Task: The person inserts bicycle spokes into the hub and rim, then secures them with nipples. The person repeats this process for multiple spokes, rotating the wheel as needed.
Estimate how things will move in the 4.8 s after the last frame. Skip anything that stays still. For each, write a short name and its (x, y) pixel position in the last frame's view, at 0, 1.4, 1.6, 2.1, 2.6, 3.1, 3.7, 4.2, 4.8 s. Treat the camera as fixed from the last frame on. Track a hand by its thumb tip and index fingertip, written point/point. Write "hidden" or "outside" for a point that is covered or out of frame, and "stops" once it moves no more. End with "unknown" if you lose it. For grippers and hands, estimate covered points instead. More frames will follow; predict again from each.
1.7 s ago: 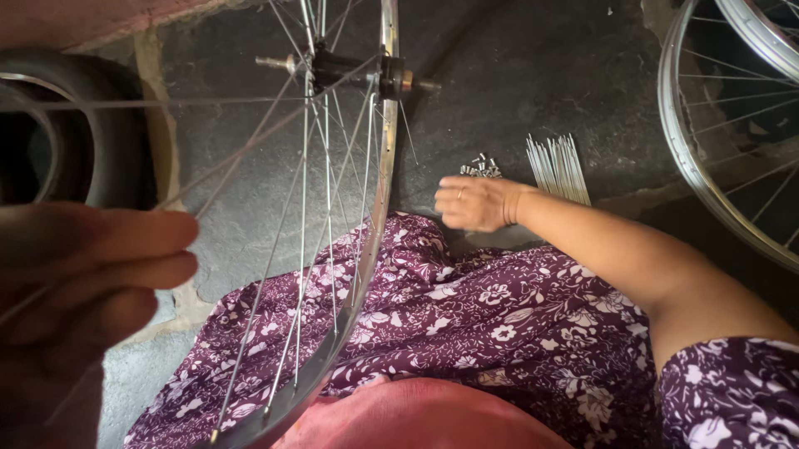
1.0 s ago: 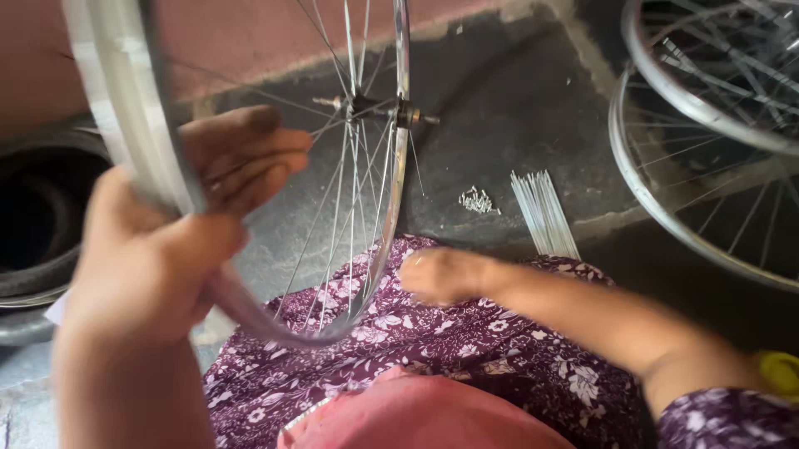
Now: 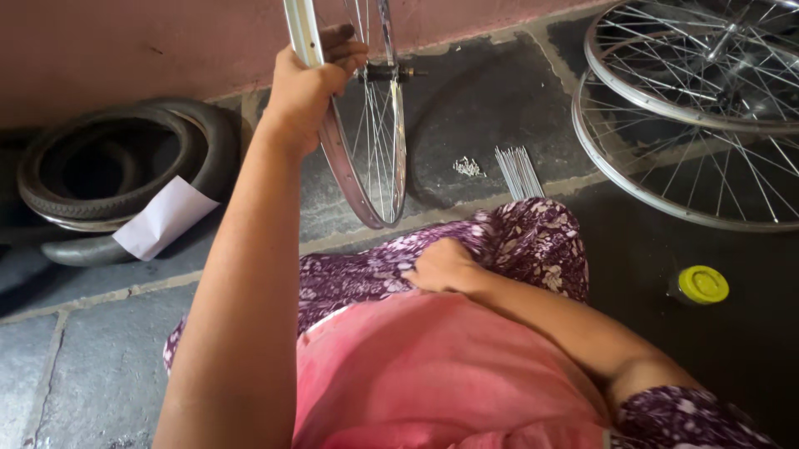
partly laced bicycle wheel: (370, 75) (355, 81) (347, 83) (320, 92) (319, 83) (329, 81) (326, 96) (310, 78) (312, 75)
bundle of silver spokes: (519, 176) (519, 176) (519, 176) (519, 176) (519, 176) (512, 180) (516, 153) (528, 164) (528, 164)
left hand: (340, 77)/(349, 31) (284, 164)/(287, 124) (287, 180)/(288, 137) (269, 159)/(265, 118) (253, 158)/(255, 116) (249, 178)/(245, 140) (225, 201)/(212, 171) (191, 165)/(194, 123) (246, 159)/(249, 126)
right hand: (404, 274)/(434, 273) (381, 248)/(373, 252) (383, 253)/(372, 259) (375, 260)/(369, 263) (520, 212)/(551, 190) (517, 223)/(529, 197) (527, 171)/(527, 166) (479, 193)/(481, 184) (493, 161)/(492, 158)

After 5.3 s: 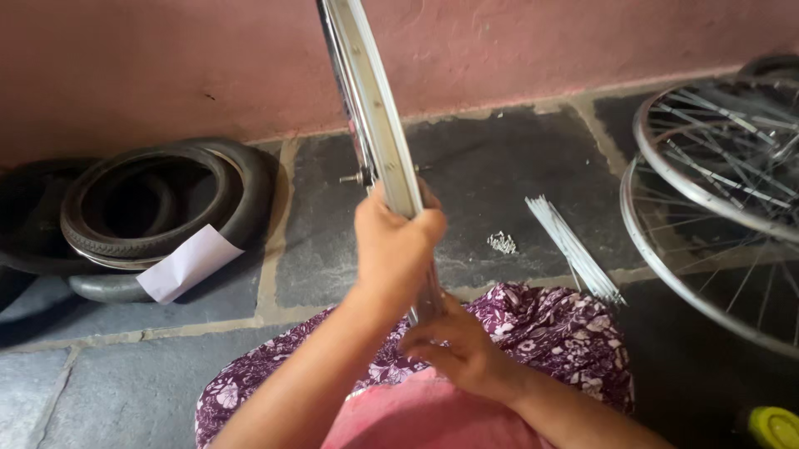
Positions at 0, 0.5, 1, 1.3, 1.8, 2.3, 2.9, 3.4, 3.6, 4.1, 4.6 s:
partly laced bicycle wheel: (385, 172) (389, 198) (386, 201) (369, 210) (378, 208) (372, 212) stops
small metal spoke nipple: hidden hidden hidden hidden (515, 308) (476, 298) (473, 298) (471, 298) (485, 304) (473, 298) (471, 300)
left hand: (431, 215)/(427, 201) (460, 284)/(474, 277) (454, 289)/(463, 280) (441, 293)/(451, 290) (460, 289)/(467, 281) (456, 292)/(466, 284) (457, 294)/(467, 284) (455, 293)/(465, 285) stops
right hand: (416, 352)/(412, 345) (465, 383)/(461, 377) (462, 390)/(458, 387) (468, 395)/(465, 392) (520, 310)/(527, 296) (479, 304)/(478, 296) (479, 307)/(481, 298) (482, 302)/(481, 296) (490, 305)/(496, 301) (477, 303)/(480, 297) (474, 304)/(476, 301)

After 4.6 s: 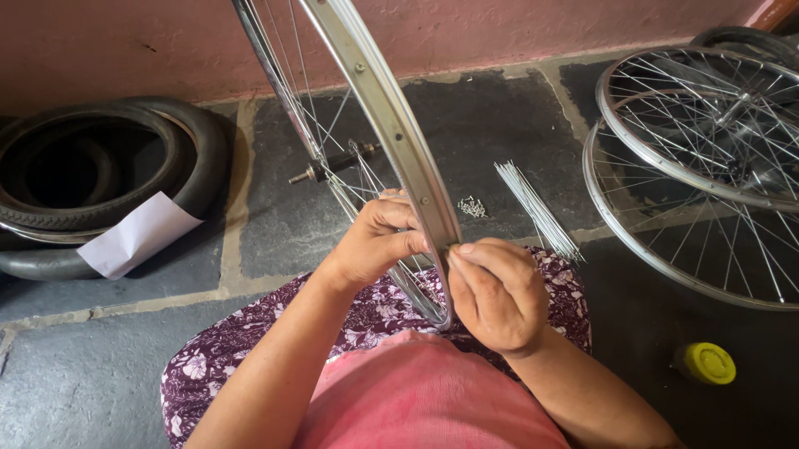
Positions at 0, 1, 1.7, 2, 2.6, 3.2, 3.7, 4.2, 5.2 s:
right hand: (452, 255)/(455, 251) (452, 255)/(455, 249) (468, 272)/(453, 250) (462, 266)/(455, 244) (456, 262)/(465, 242) (439, 303)/(472, 260) (433, 305)/(468, 263) stops

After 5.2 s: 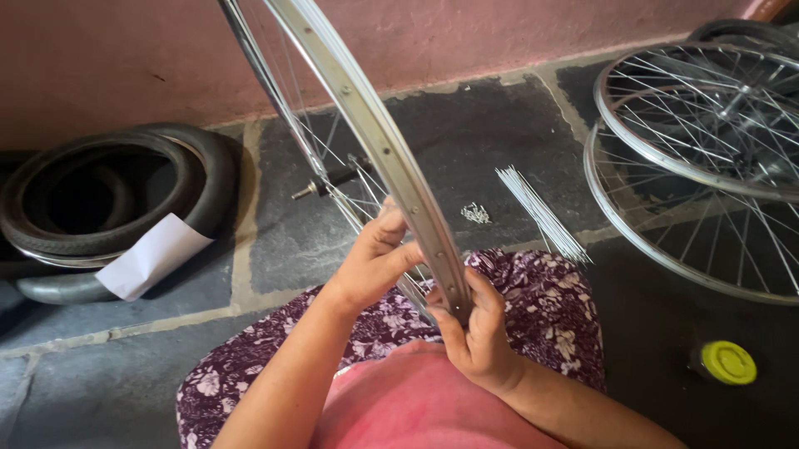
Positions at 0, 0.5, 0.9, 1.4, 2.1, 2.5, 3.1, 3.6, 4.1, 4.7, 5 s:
partly laced bicycle wheel: (342, 177) (337, 171) (284, 169) (303, 178) (331, 171) (333, 168) (330, 157) (325, 163) (325, 164) (336, 172) (347, 167)
single silver spoke: hidden hidden hidden hidden hidden hidden (487, 120) (440, 169) (422, 174) (356, 169) (363, 163)
left hand: (427, 249)/(435, 241) (378, 228)/(379, 202) (209, 236)/(161, 175) (214, 322)/(168, 262) (223, 328)/(197, 295) (231, 329)/(205, 282) (199, 286)/(182, 227) (172, 291)/(149, 245) (171, 302)/(153, 260) (258, 344)/(237, 306) (306, 357)/(263, 297)
right hand: (438, 314)/(467, 271) (409, 301)/(438, 248) (336, 376)/(307, 322) (416, 292)/(407, 276) (540, 228)/(541, 228) (539, 222)/(542, 223) (491, 150)/(491, 137) (492, 166)/(475, 167) (468, 174)/(454, 173) (402, 176)/(399, 174) (367, 178)/(387, 157)

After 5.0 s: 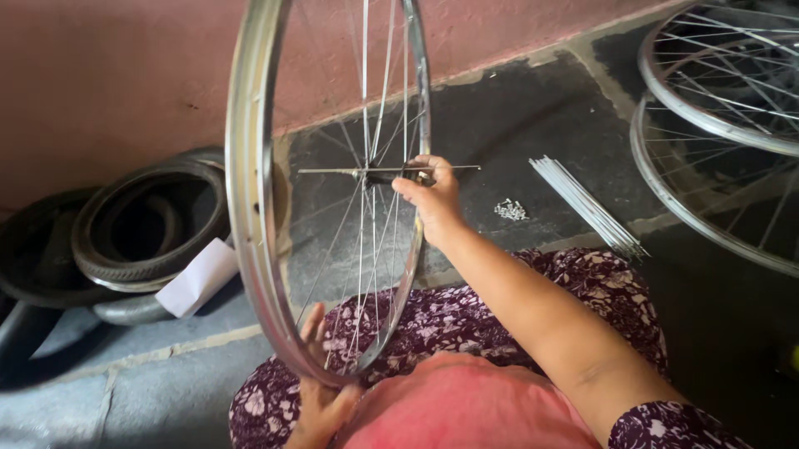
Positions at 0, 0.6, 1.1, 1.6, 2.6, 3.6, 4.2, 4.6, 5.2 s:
single silver spoke: (390, 168) (385, 172) (319, 176) (288, 123) (303, 144) hidden hidden hidden hidden
left hand: (346, 375)/(299, 315) (329, 173)/(331, 169) (239, 167)/(241, 165) (300, 69)/(224, 80) (248, 118)/(265, 94) (291, 324)/(293, 270) (271, 329)/(273, 265) (262, 316)/(265, 250) (306, 297)/(293, 276)
right hand: (395, 184)/(414, 159) (393, 186)/(414, 158) (392, 190)/(410, 161) (383, 190)/(389, 167) (381, 192)/(389, 167) (371, 209)/(354, 200) (539, 213)/(538, 205) (527, 225)/(530, 218) (510, 226)/(506, 222)

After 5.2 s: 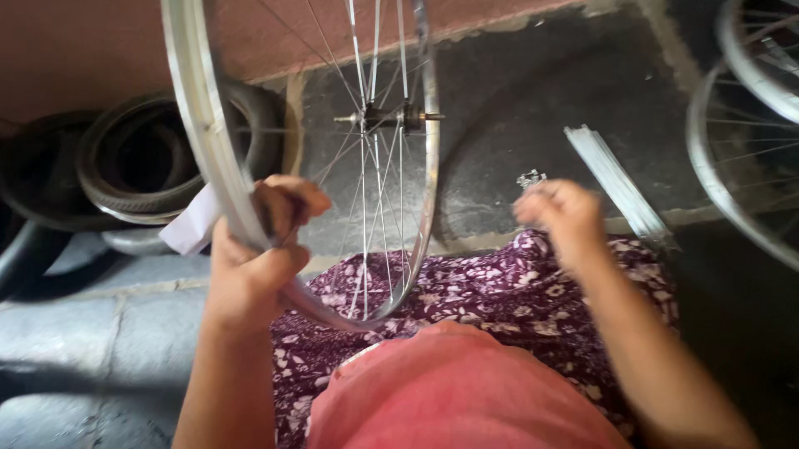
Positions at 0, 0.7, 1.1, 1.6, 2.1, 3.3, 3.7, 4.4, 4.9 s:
partly laced bicycle wheel: (372, 118) (394, 134) (404, 128) (378, 147) stops
small metal spoke nipple: hidden hidden hidden (484, 323) (527, 233) (473, 218) (472, 215) (470, 215) hidden
left hand: (300, 257)/(288, 234) (450, 217)/(476, 203) (488, 200)/(499, 198) (452, 211)/(461, 209) (449, 212)/(468, 203) (457, 203)/(470, 198) (456, 206)/(468, 201) (451, 203)/(463, 197) (450, 204)/(466, 192)
right hand: (531, 200)/(527, 195) (465, 346)/(467, 333) (475, 333)/(474, 322) (496, 332)/(494, 324) (541, 239)/(541, 223) (482, 223)/(480, 216) (483, 222)/(475, 214) (476, 227)/(472, 217) (477, 253)/(462, 224)

